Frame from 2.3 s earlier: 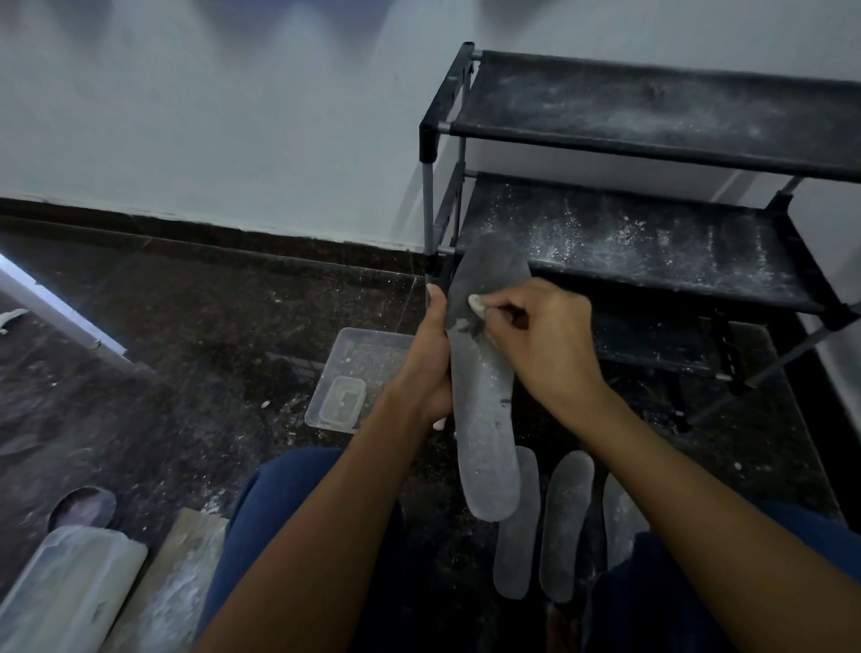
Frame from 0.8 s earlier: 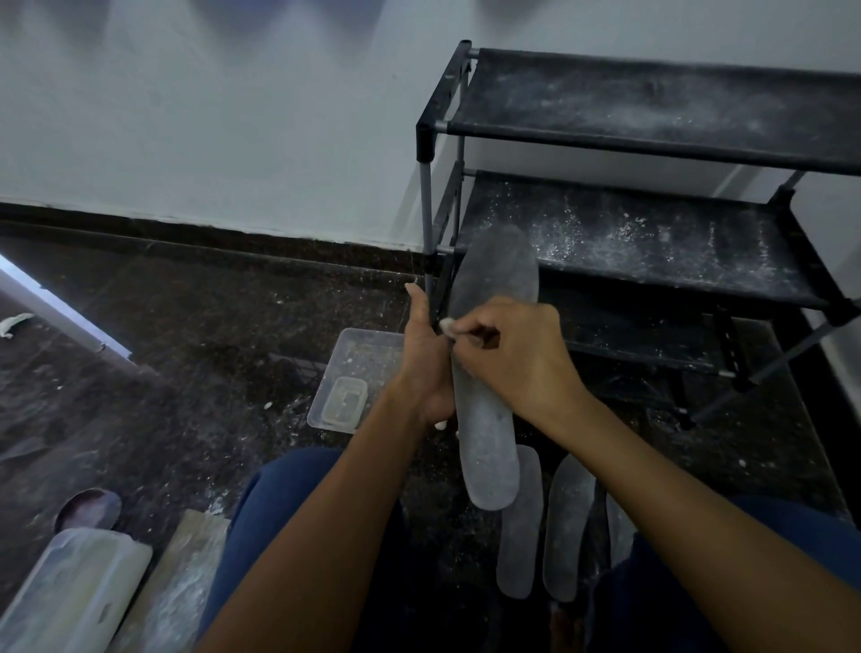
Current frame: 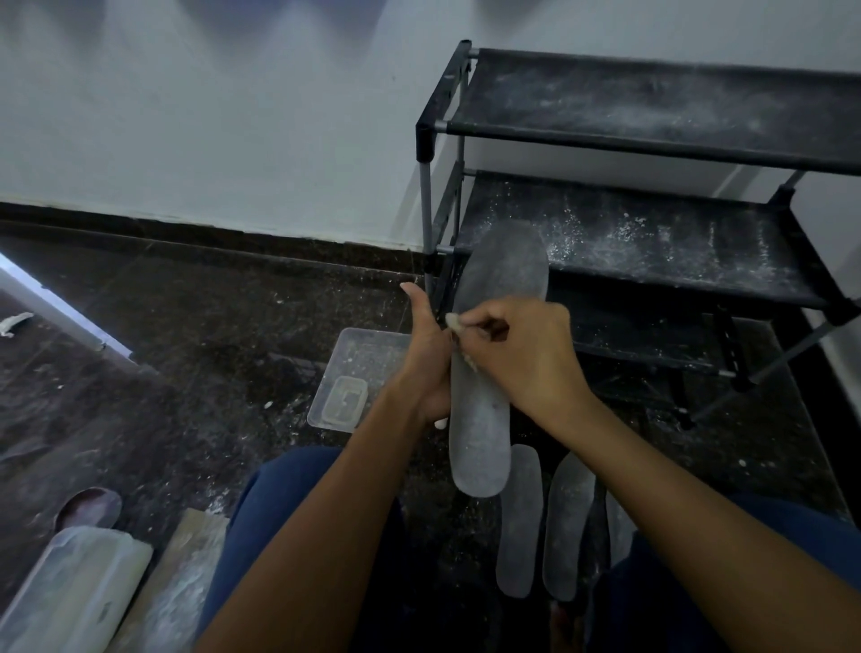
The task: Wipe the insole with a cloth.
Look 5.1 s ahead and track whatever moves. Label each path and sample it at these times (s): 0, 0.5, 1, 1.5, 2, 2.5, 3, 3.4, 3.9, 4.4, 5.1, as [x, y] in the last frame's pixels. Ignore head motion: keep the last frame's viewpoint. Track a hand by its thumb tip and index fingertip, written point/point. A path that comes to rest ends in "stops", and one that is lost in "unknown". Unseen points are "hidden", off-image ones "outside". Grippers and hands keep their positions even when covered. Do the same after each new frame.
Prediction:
dark gray insole: [484, 364] [478, 351] [469, 358] [472, 357] [474, 341] [476, 339] [476, 348] [473, 339] [467, 337] [478, 337] [475, 337]
small white cloth: [455, 324] [446, 344] [464, 322] [452, 341] [454, 339] [448, 363] [470, 312] [455, 337] [474, 307] [484, 299] [489, 310]
left hand: [414, 279]/[519, 313] [397, 276]/[504, 308] [409, 274]/[501, 301] [432, 280]/[494, 309] [432, 284]/[496, 305] [432, 282]/[499, 308] [453, 284]/[508, 309] [432, 279]/[505, 309] [425, 275]/[494, 295] [441, 275]/[507, 301] [438, 275]/[502, 297]
right hand: [462, 321]/[459, 314] [452, 348]/[449, 343] [465, 319]/[467, 319] [451, 331]/[451, 331] [454, 324]/[456, 327] [444, 341]/[441, 336] [477, 317]/[471, 308] [462, 337]/[457, 338] [479, 312]/[478, 308] [493, 309]/[486, 303] [498, 315]/[499, 318]

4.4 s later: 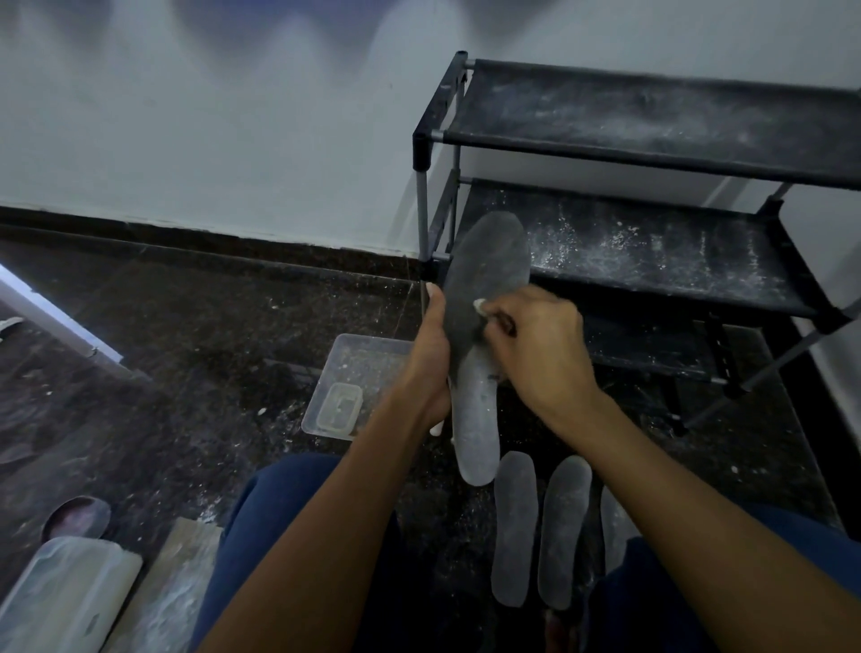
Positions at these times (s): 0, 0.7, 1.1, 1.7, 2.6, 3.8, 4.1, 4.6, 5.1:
dark gray insole: [474, 345] [471, 345] [475, 322] [477, 321] [474, 321] [488, 310] [495, 293] [489, 289] [484, 288]
small white cloth: [480, 307] [485, 318] [480, 322] [495, 316] [481, 313] [446, 353] [464, 319] [457, 337] [452, 369]
left hand: [437, 283]/[503, 309] [435, 283]/[498, 306] [443, 281]/[509, 312] [430, 279]/[508, 312] [432, 281]/[507, 311] [455, 303]/[504, 313] [451, 298]/[510, 314] [450, 294]/[515, 313] [443, 292]/[505, 308]
right hand: [489, 317]/[482, 311] [494, 323]/[494, 326] [485, 327]/[488, 334] [499, 312]/[500, 320] [487, 313]/[485, 317] [447, 347]/[445, 350] [470, 319]/[467, 315] [457, 324]/[457, 329] [448, 347]/[453, 358]

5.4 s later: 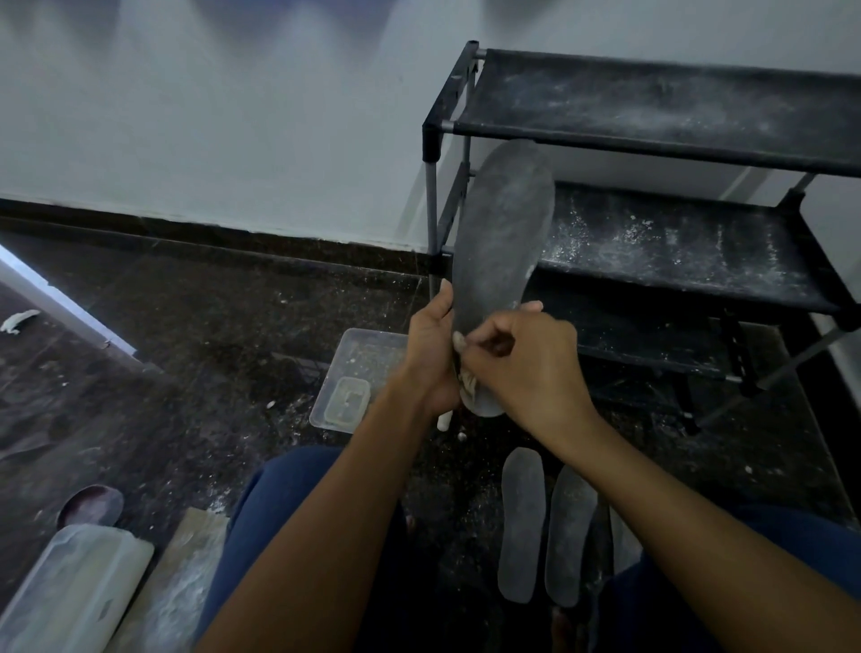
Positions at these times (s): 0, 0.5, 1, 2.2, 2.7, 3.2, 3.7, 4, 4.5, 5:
dark gray insole: [492, 279] [490, 278] [493, 278] [496, 282] [497, 296] [494, 292] [485, 292] [482, 293] [475, 285] [482, 282]
small white cloth: [463, 358] [470, 327] [484, 304] [490, 312] [530, 295] [517, 300] [494, 321] [490, 315] [482, 325] [485, 301]
left hand: [449, 283]/[509, 301] [447, 282]/[504, 298] [450, 282]/[509, 297] [452, 281]/[517, 301] [460, 284]/[525, 313] [453, 283]/[522, 309] [443, 287]/[506, 310] [450, 278]/[512, 301] stops
right hand: [463, 338]/[465, 345] [473, 325]/[475, 329] [489, 304]/[493, 316] [497, 308]/[499, 317] [534, 277]/[535, 282] [520, 291]/[518, 288] [499, 323]/[498, 325] [496, 316]/[493, 320] [488, 325]/[483, 322] [493, 304]/[490, 298]

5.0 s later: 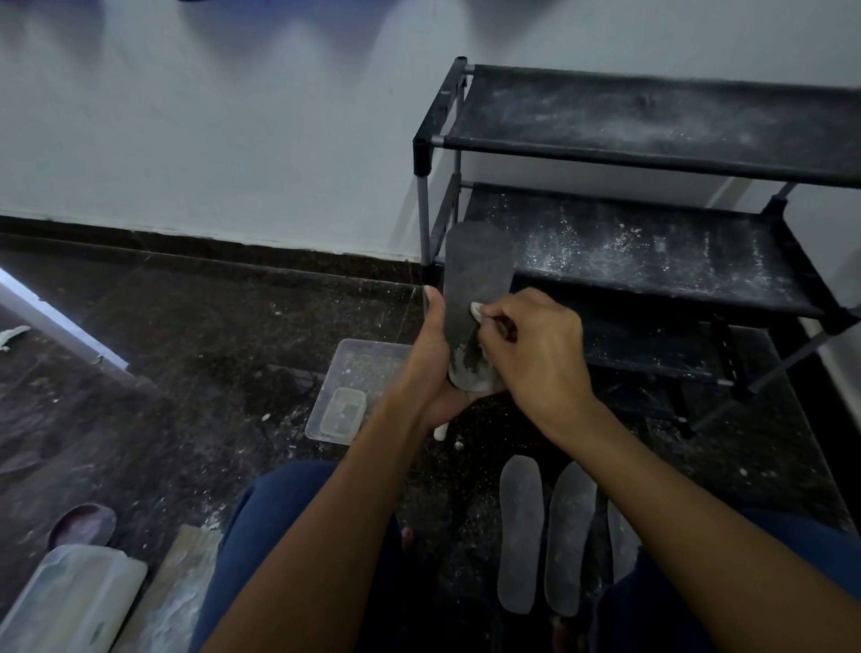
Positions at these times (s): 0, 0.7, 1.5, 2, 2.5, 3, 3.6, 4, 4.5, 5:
dark gray insole: [475, 294] [477, 293] [466, 286] [468, 290] [461, 289] [457, 294] [450, 303] [447, 301] [447, 301] [458, 299]
small white cloth: [478, 312] [485, 311] [454, 359] [446, 359] [442, 368] [459, 383] [463, 408] [469, 408] [484, 382] [481, 336]
left hand: [431, 290]/[508, 308] [436, 291]/[511, 309] [422, 289]/[496, 308] [428, 288]/[496, 306] [420, 289]/[489, 305] [422, 285]/[491, 311] [416, 287]/[482, 311] [412, 287]/[479, 307] [407, 287]/[478, 304] [416, 291]/[492, 310]
right hand: [486, 315]/[482, 309] [491, 313]/[488, 312] [457, 354]/[457, 358] [452, 357]/[442, 354] [449, 373]/[438, 370] [457, 375]/[455, 374] [457, 383]/[456, 381] [461, 381]/[460, 383] [477, 357]/[476, 361] [485, 337]/[487, 343]

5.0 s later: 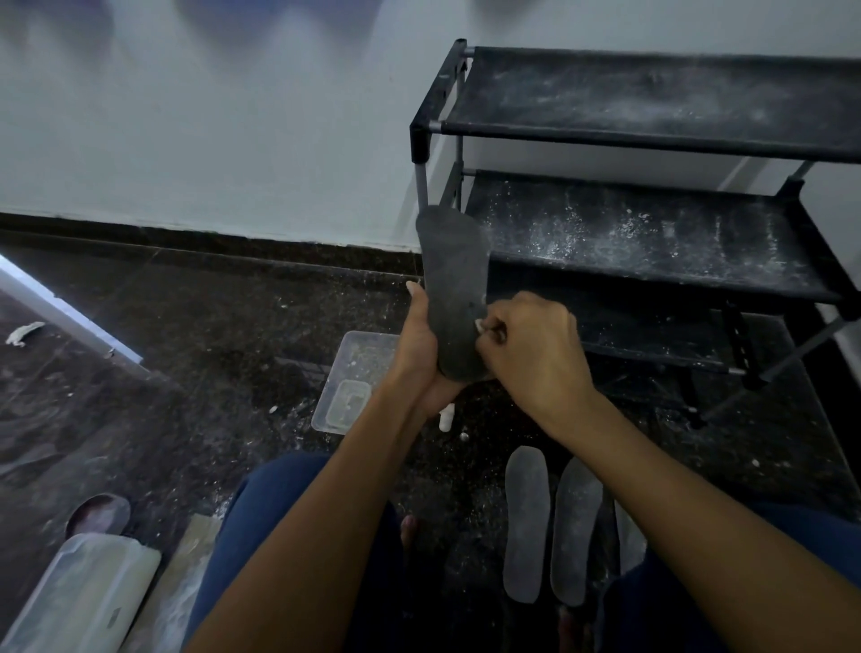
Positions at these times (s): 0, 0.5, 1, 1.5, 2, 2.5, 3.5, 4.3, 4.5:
dark gray insole: [456, 288] [466, 295] [461, 301] [447, 338] [468, 336] [454, 340] [463, 358] [470, 430] [471, 483]
small white cloth: [480, 326] [474, 314] [503, 372] [515, 428] [487, 299] [478, 359] [452, 374] [513, 465] [519, 485]
left hand: [414, 281]/[492, 299] [423, 287]/[498, 298] [425, 286]/[497, 309] [407, 266]/[475, 281] [429, 277]/[506, 295] [395, 269]/[476, 287] [421, 282]/[494, 302] [471, 401]/[474, 399] [466, 453]/[466, 448]
right hand: [484, 327]/[486, 333] [479, 315]/[476, 314] [488, 353]/[488, 351] [492, 419]/[490, 419] [501, 299]/[489, 286] [475, 344]/[473, 344] [442, 355]/[442, 355] [498, 453]/[487, 441] [515, 482]/[510, 478]

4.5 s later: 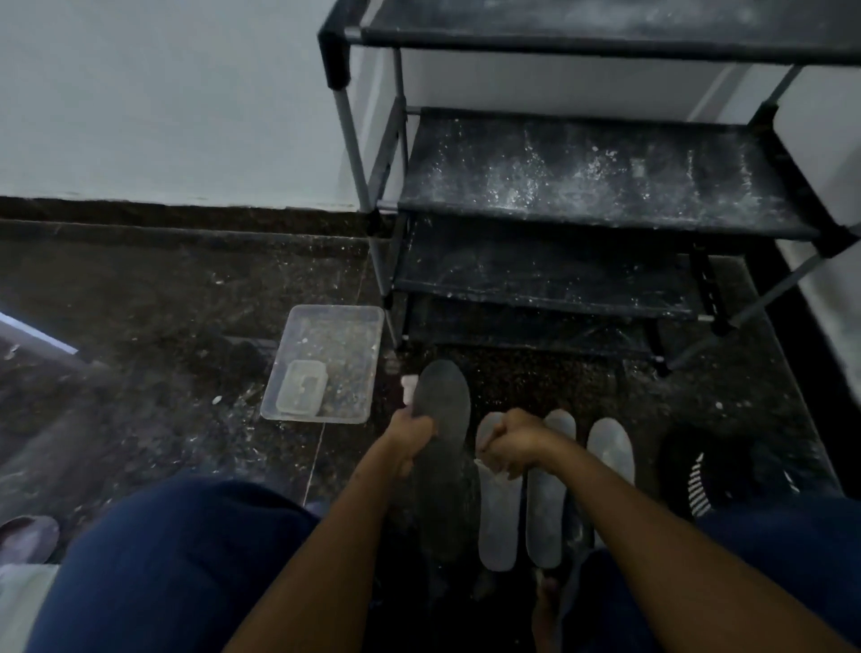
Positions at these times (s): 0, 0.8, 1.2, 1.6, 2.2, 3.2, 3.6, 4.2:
dark gray insole: [441, 455] [443, 477] [441, 470] [438, 484] stops
small white cloth: [488, 463] [501, 511] [505, 511] [497, 514] [504, 424] [550, 379] [572, 360] [505, 257]
dusty light gray insole: [499, 495] [499, 495] [499, 495] [498, 489] [489, 398] [489, 358] [480, 363] [518, 406]
left hand: [431, 433]/[431, 426] [427, 468]/[425, 457] [459, 468]/[459, 467] [493, 487]/[489, 496] [470, 406]/[478, 401] [390, 203]/[524, 227] [398, 212]/[509, 229] [472, 247]/[563, 275]
right hand: [485, 461]/[479, 457] [499, 492]/[504, 494] [502, 493]/[515, 490] [493, 493]/[506, 499] [503, 417]/[509, 418] [535, 368]/[533, 362] [553, 347]/[542, 334] [524, 269]/[498, 256]

